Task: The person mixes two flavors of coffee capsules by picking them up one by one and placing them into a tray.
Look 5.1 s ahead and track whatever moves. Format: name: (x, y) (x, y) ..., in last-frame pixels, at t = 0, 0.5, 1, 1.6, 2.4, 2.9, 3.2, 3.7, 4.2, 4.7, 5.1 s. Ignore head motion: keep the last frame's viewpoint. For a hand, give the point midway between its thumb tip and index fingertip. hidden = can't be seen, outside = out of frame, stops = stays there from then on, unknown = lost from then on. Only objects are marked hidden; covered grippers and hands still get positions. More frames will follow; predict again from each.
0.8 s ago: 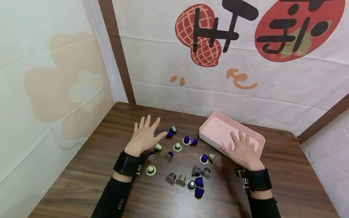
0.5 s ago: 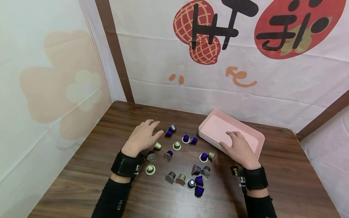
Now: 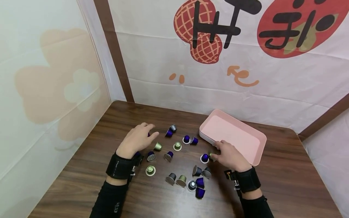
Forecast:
green coffee capsule: (212, 157) (212, 155) (215, 154) (233, 146) (248, 148) (236, 149) stops
left hand: (149, 129) (150, 131) (152, 133) (152, 135) unknown
right hand: (205, 149) (203, 154) (205, 154) (223, 145) (238, 147) (242, 146) (235, 143) (204, 152) (198, 158) (197, 159) (199, 157)

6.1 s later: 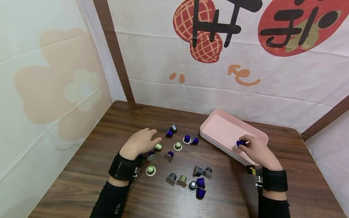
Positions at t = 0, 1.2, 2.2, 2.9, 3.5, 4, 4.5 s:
gray coffee capsule: (207, 173) (207, 173) (207, 173) (208, 171) (209, 166) (222, 155) (240, 148)
right hand: (230, 144) (240, 145) (201, 167) (197, 170) (199, 166) (213, 154) (230, 148)

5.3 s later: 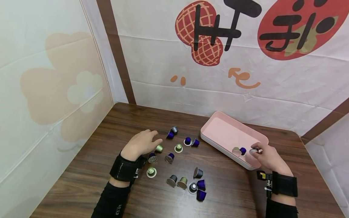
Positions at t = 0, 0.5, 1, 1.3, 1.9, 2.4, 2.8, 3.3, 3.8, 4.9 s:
gray coffee capsule: (198, 173) (198, 173) (198, 173) (198, 173) (198, 173) (198, 173) (197, 172) (201, 169) (208, 162) (242, 141)
right hand: (243, 150) (244, 151) (244, 151) (241, 150) (219, 153) (193, 165) (187, 170) (191, 171) (197, 163) (231, 144)

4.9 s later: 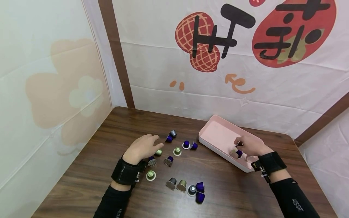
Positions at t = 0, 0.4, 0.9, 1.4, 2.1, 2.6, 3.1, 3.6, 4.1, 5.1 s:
purple coffee capsule: (200, 187) (200, 187) (200, 187) (200, 187) (200, 187) (199, 184) (200, 180) (206, 172) (227, 148) (236, 147)
right hand: (228, 146) (233, 144) (233, 142) (226, 141) (199, 174) (191, 185) (192, 181) (198, 172) (217, 150) (226, 137)

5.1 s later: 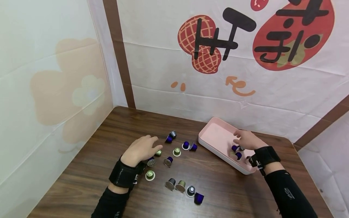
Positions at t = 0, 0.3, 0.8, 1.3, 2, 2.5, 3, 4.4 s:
purple coffee capsule: (199, 198) (199, 198) (199, 198) (201, 198) (210, 202) (215, 184) (225, 154) (230, 147)
right hand: (226, 139) (227, 140) (204, 169) (192, 198) (197, 204) (203, 185) (213, 155) (217, 139)

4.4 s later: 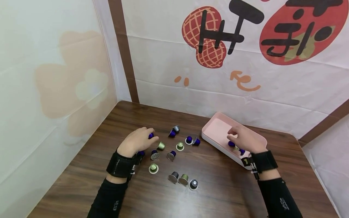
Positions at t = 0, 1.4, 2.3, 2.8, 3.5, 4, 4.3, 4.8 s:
purple coffee capsule: (142, 154) (144, 147) (182, 135) (190, 131) (199, 141) (200, 143) (206, 142) (223, 135)
left hand: (149, 135) (139, 148) (179, 136) (186, 132) (193, 142) (192, 143) (183, 140) (173, 139)
right hand: (220, 136) (209, 147) (202, 143) (194, 140) (194, 138) (195, 140) (199, 139) (213, 136)

